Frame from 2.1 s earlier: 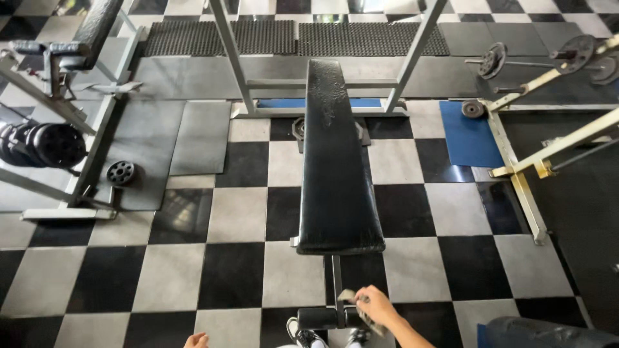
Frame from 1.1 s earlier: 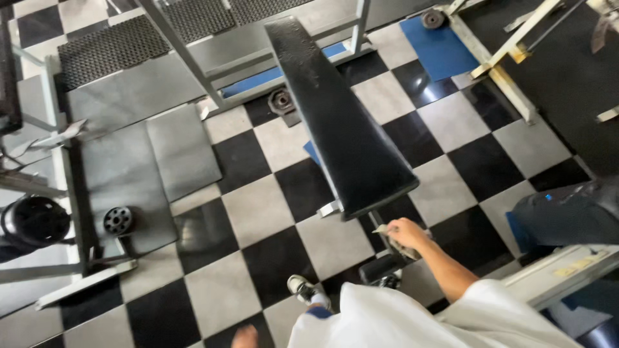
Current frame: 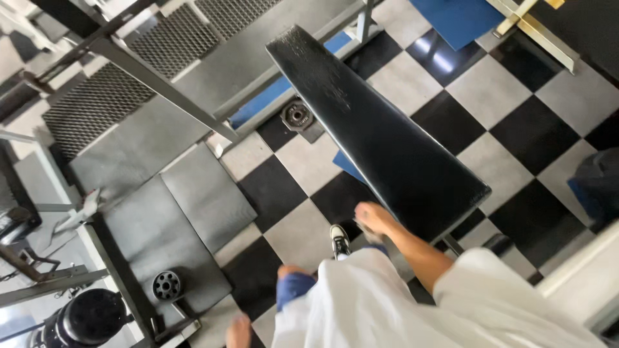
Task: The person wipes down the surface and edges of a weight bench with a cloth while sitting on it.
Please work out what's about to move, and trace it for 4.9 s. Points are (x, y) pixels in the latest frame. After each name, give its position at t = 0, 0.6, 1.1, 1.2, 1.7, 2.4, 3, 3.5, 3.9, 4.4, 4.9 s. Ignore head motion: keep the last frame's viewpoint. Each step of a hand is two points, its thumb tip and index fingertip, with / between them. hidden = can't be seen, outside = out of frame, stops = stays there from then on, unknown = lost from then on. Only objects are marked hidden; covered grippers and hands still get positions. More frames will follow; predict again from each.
beige cleaning cloth: (370, 230) (259, 201) (221, 154) (222, 141) (225, 129) (211, 98) (193, 64) (196, 71) stops
left hand: (249, 315)/(246, 311) (259, 196)/(253, 188) (211, 149)/(209, 144) (214, 140)/(210, 132) (241, 136)/(228, 122) (216, 107)/(211, 95) (183, 58)/(182, 57) (194, 67)/(190, 67) (196, 67)/(192, 67) (196, 71)/(191, 68) (200, 73)/(194, 69)
right hand: (356, 219)/(356, 214) (256, 184)/(261, 174) (277, 151)/(282, 146) (278, 148)/(282, 140) (275, 146)/(277, 132) (271, 127)/(282, 115) (226, 105)/(224, 89) (222, 94)/(216, 77) stops

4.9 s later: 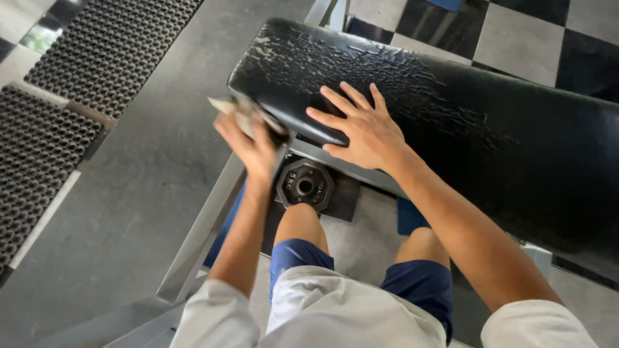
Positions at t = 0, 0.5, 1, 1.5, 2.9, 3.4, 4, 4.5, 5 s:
beige cleaning cloth: (248, 116) (287, 135) (302, 148) (298, 146) (320, 154) (334, 165) (301, 142) (317, 149) (342, 161)
left hand: (257, 117)/(241, 110) (294, 135)/(280, 127) (309, 143)/(297, 133) (304, 146)/(293, 132) (331, 157)/(323, 148) (343, 163)/(334, 151) (307, 143)/(296, 133) (325, 151)/(316, 140) (354, 166)/(345, 151)
right hand: (327, 147)/(308, 112) (330, 147)/(310, 111) (330, 147)/(310, 111) (331, 148)/(314, 112) (370, 166)/(361, 126) (371, 167)/(362, 127) (385, 176)/(372, 137) (421, 191)/(418, 151) (422, 188)/(420, 151)

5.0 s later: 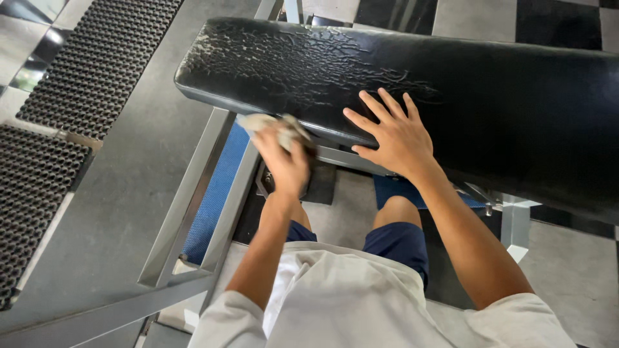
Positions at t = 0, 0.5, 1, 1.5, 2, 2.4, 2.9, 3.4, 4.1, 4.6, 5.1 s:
beige cleaning cloth: (280, 133) (296, 142) (269, 128) (294, 136) (323, 152) (316, 147) (338, 155) (318, 146) (348, 158) (317, 140) (333, 148)
left hand: (293, 137)/(281, 124) (296, 137)/(290, 127) (270, 125)/(260, 118) (306, 137)/(296, 128) (336, 152)/(330, 142) (334, 147)/(325, 139) (351, 158)/(343, 142) (323, 146)/(315, 135) (359, 159)/(351, 148) (326, 140)/(316, 130) (348, 154)/(341, 143)
right hand: (355, 147)/(345, 113) (355, 147)/(344, 112) (356, 146)/(344, 111) (355, 146)/(343, 111) (357, 148)/(343, 113) (359, 148)/(346, 112) (384, 160)/(367, 114) (384, 160)/(368, 117) (400, 162)/(387, 121) stops

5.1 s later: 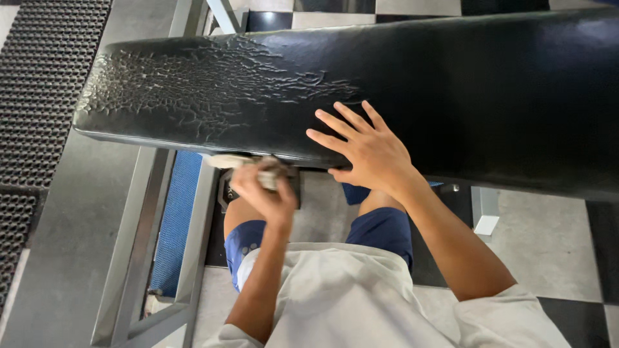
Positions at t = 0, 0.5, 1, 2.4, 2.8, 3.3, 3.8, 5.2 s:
beige cleaning cloth: (259, 170) (284, 176) (294, 178) (343, 196) (332, 184) (344, 179) (349, 178) (300, 174)
left hand: (278, 172)/(266, 164) (297, 178)/(278, 174) (311, 184)/(306, 169) (266, 194)/(276, 169) (272, 162)/(284, 135) (273, 166)/(284, 134) stops
right hand: (333, 170)/(308, 133) (334, 169)/(306, 132) (341, 170)/(307, 134) (330, 226)/(319, 201) (318, 191)/(309, 185) (333, 184)/(321, 182) (336, 184)/(327, 181) (288, 182)/(284, 176)

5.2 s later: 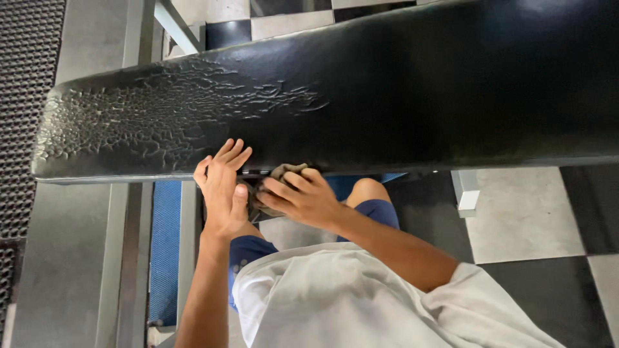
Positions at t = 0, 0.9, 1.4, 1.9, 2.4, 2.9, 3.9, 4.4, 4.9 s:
beige cleaning cloth: (276, 188) (330, 188) (354, 187) (368, 187) (367, 186) (372, 186) (389, 189) (391, 190) (405, 186)
left hand: (245, 190)/(251, 149) (250, 179)/(253, 148) (253, 174)/(254, 147) (292, 187)/(292, 156) (331, 192)/(322, 152) (331, 193)/(324, 152) (334, 197)/(326, 155) (350, 202)/(345, 157) (368, 200)/(365, 156)
right hand: (265, 197)/(260, 192) (324, 205)/(309, 191) (338, 191)/(333, 183) (353, 194)/(353, 184) (349, 195)/(353, 181) (353, 197)/(361, 179) (364, 201)/(378, 180) (366, 199)/(381, 181) (384, 196)/(394, 179)

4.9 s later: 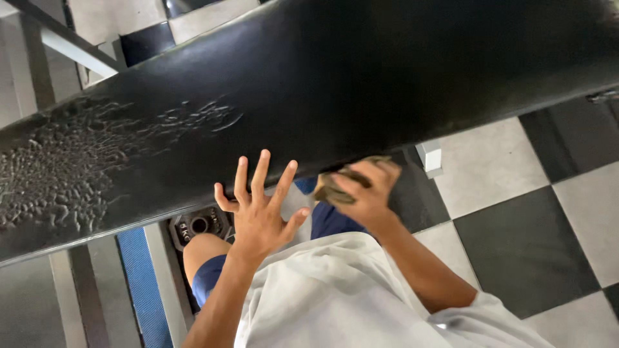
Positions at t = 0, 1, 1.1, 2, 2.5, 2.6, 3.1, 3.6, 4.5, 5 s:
beige cleaning cloth: (348, 182) (337, 184) (335, 187) (341, 184) (432, 164) (435, 162) (432, 166) (364, 175) (367, 172) (382, 176)
left hand: (310, 209)/(295, 163) (306, 200)/(301, 165) (307, 200)/(301, 167) (301, 195)/(301, 164) (284, 186)/(262, 153) (288, 188)/(263, 158) (335, 187)/(318, 147) (335, 198)/(316, 147) (366, 206)/(352, 145) (351, 211)/(343, 152)
right hand: (329, 197)/(335, 178) (321, 200)/(328, 172) (319, 195)/(331, 170) (324, 193)/(335, 176) (417, 177)/(413, 176) (424, 179)/(418, 181) (418, 173)/(426, 171) (356, 191)/(345, 175) (364, 189)/(343, 192) (385, 189)/(364, 196)

